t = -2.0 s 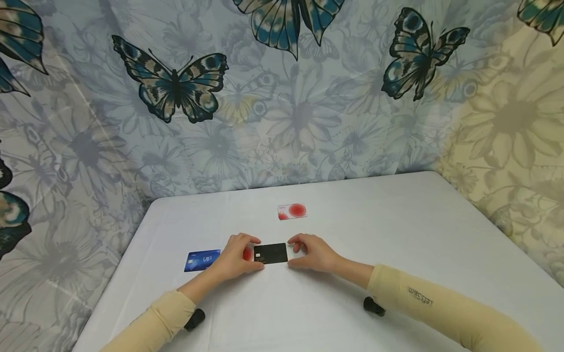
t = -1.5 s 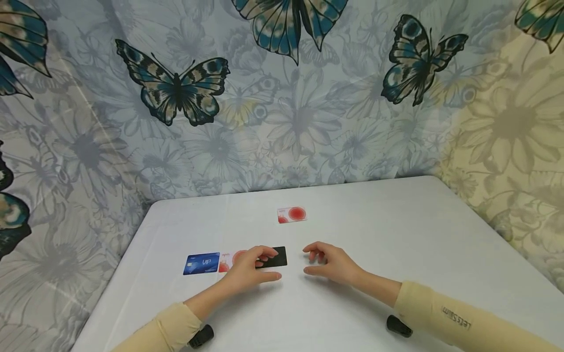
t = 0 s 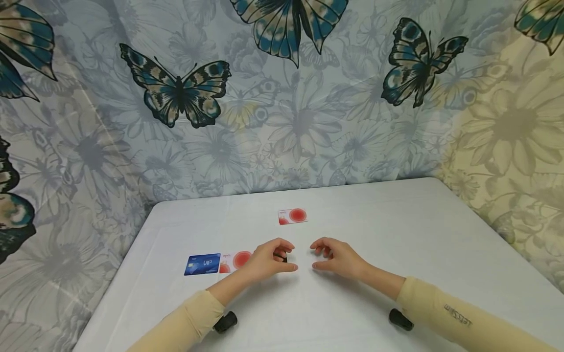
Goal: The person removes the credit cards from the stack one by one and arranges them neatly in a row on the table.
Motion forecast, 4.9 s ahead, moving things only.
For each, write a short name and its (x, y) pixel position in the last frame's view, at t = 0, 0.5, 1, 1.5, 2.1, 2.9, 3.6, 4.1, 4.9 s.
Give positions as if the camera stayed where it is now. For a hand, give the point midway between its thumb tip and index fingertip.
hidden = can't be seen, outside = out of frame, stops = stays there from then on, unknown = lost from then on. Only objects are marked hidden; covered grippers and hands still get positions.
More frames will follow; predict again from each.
left hand: (303, 258) (296, 237) (294, 225) (288, 217) stops
right hand: (320, 258) (318, 237) (313, 222) (313, 216) stops

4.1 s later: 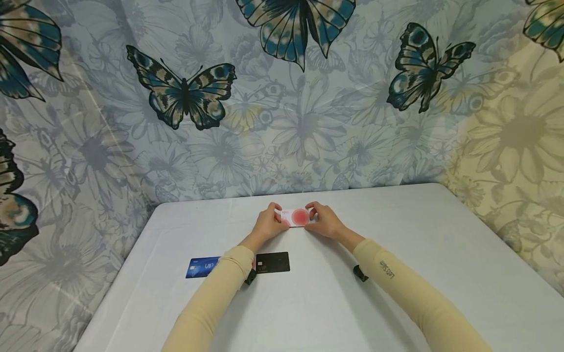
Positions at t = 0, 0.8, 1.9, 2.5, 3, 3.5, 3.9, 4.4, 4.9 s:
white card with red circles: (295, 217) (296, 219) (301, 248) (305, 257) stops
left hand: (292, 219) (293, 221) (296, 250) (299, 260) stops
right hand: (314, 218) (316, 219) (323, 249) (326, 258) stops

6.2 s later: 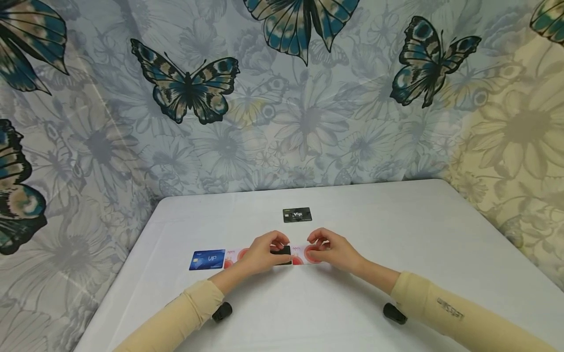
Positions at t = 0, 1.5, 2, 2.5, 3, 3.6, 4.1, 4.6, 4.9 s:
left hand: (298, 251) (293, 220) (292, 215) (294, 216) (293, 217) (294, 215) (292, 213) (289, 218) (289, 223)
right hand: (317, 248) (316, 216) (315, 214) (315, 214) (315, 214) (314, 213) (313, 212) (310, 216) (311, 221)

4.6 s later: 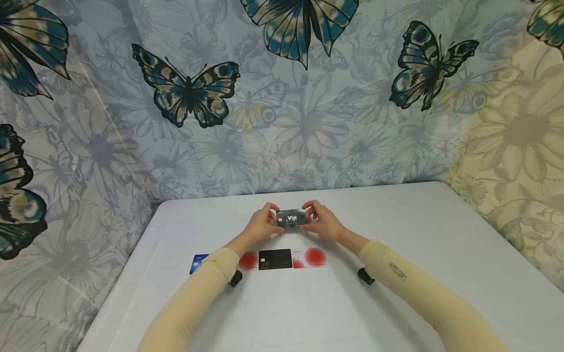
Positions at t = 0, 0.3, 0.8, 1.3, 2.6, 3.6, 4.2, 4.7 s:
black card with white Vip lettering: (292, 218) (292, 223) (295, 233) (297, 253) (320, 261) (343, 251) stops
left hand: (289, 221) (289, 226) (292, 237) (294, 257) (315, 266) (340, 254) stops
right hand: (310, 219) (311, 224) (315, 235) (318, 255) (341, 263) (364, 251) stops

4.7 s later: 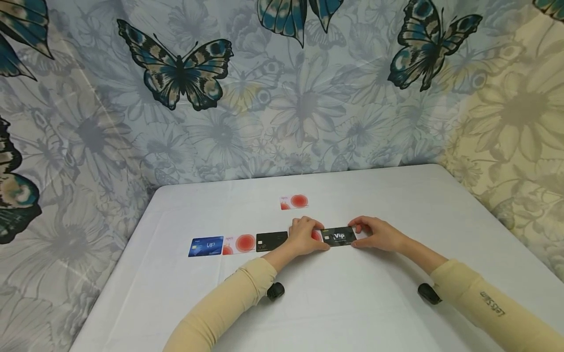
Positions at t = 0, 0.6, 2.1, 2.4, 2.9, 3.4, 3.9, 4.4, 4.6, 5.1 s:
left hand: (334, 239) (333, 235) (295, 217) (296, 208) (289, 203) (291, 202) stops
right hand: (359, 236) (355, 231) (317, 211) (316, 204) (313, 200) (312, 201) (313, 201) (312, 200) stops

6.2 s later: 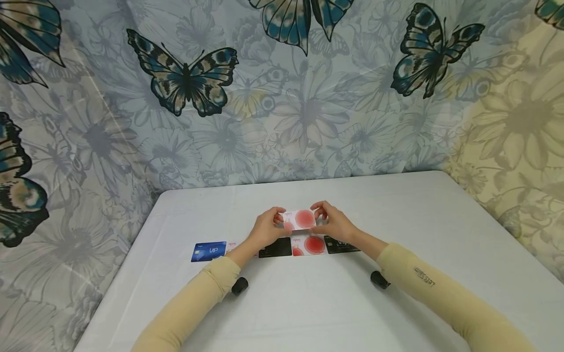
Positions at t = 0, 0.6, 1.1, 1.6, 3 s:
white card with red circles: (299, 220) (304, 237) (308, 246) (321, 250) (377, 239)
left hand: (296, 222) (299, 241) (303, 251) (316, 255) (373, 243)
right hand: (319, 220) (323, 239) (328, 247) (341, 251) (398, 238)

